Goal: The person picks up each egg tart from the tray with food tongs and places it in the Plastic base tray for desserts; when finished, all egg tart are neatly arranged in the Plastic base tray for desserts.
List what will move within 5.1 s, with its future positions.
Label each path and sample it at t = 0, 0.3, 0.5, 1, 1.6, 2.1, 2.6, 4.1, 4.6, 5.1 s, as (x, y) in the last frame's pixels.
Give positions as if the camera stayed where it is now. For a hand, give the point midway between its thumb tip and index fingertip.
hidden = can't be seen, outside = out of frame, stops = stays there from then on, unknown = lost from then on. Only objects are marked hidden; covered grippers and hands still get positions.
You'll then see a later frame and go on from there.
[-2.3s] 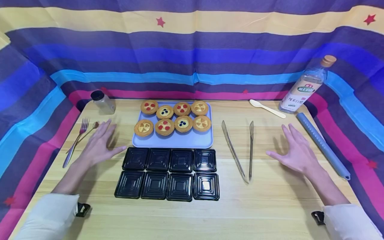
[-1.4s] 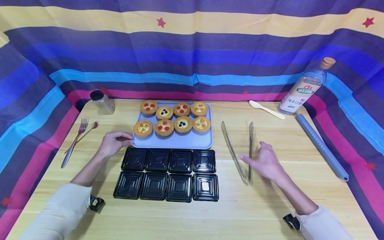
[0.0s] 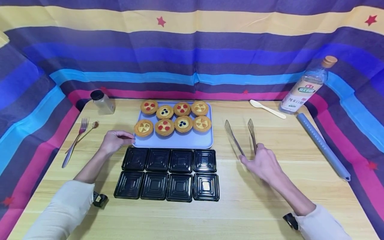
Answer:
metal food tongs: (255, 145) (257, 139) (257, 135) (245, 126) (232, 124) (228, 124) (228, 124) (234, 146) (235, 155) (235, 155)
egg tart with yellow fruit: (202, 124) (202, 124) (202, 124) (202, 124) (202, 124) (202, 124) (202, 124) (204, 149) (205, 158) (205, 158)
right hand: (250, 153) (255, 146) (256, 143) (249, 135) (238, 132) (233, 132) (234, 132) (245, 158) (246, 167) (244, 167)

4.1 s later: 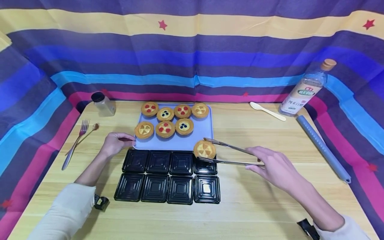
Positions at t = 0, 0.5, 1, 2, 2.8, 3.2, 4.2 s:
metal food tongs: (235, 148) (236, 157) (235, 157) (229, 145) (211, 125) stops
egg tart with yellow fruit: (205, 151) (206, 159) stops
right hand: (246, 160) (247, 169) (245, 169) (237, 158) (216, 135) stops

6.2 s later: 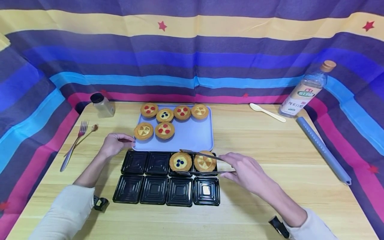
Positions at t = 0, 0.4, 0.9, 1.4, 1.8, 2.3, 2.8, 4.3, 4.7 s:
metal food tongs: (208, 155) (208, 155) (210, 142) (198, 130) (192, 127) (187, 127) (187, 127) (212, 140) (206, 147)
egg tart with strawberries: (165, 131) (165, 131) (165, 131) (165, 131) (165, 131) (164, 131) (165, 131) (181, 144) (176, 152)
right hand: (220, 168) (220, 167) (221, 155) (207, 142) (199, 136) (194, 137) (194, 137) (224, 153) (220, 160)

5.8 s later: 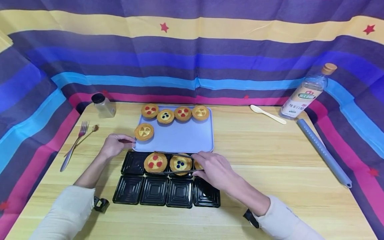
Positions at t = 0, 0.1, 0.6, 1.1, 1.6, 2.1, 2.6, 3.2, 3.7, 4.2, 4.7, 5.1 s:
metal food tongs: (182, 155) (182, 155) (183, 154) (180, 151) (178, 136) (172, 126) (167, 125) (168, 126) (174, 128) (177, 136) (169, 147) (156, 155)
egg tart with yellow fruit: (144, 132) (144, 132) (144, 132) (144, 132) (144, 132) (144, 132) (144, 132) (146, 132) (152, 134) (151, 142) (140, 157) (130, 166)
right hand: (191, 166) (191, 167) (192, 167) (190, 164) (186, 148) (178, 136) (174, 135) (175, 135) (183, 137) (186, 146) (180, 159) (167, 166)

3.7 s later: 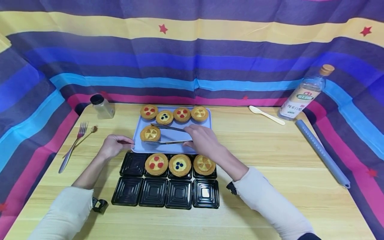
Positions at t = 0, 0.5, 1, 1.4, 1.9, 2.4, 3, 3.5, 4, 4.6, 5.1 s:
metal food tongs: (173, 129) (176, 136) (168, 148) (155, 156) (155, 153) (155, 152) (158, 151) (178, 139) (210, 120) (222, 112) (222, 114)
egg tart with yellow fruit: (151, 135) (150, 142) (139, 158) (129, 167) (131, 162) stops
right hand: (182, 138) (185, 147) (179, 159) (166, 167) (164, 164) (165, 165) (167, 165) (187, 152) (215, 131) (227, 122) (228, 125)

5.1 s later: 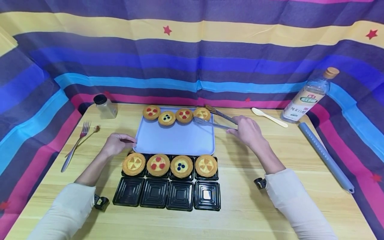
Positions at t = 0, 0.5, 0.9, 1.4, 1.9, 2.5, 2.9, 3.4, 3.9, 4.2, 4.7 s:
metal food tongs: (225, 116) (225, 116) (230, 119) (236, 128) (241, 143) (243, 174) (242, 186) (243, 189) (242, 187) (239, 185) (231, 165)
egg tart with yellow fruit: (202, 115) (203, 115) (204, 118) (206, 127) (208, 143) (208, 179) (208, 193) stops
right hand: (230, 126) (231, 125) (235, 127) (244, 139) (254, 157) (260, 192) (260, 203) (259, 205) (258, 206) (256, 204) (247, 181)

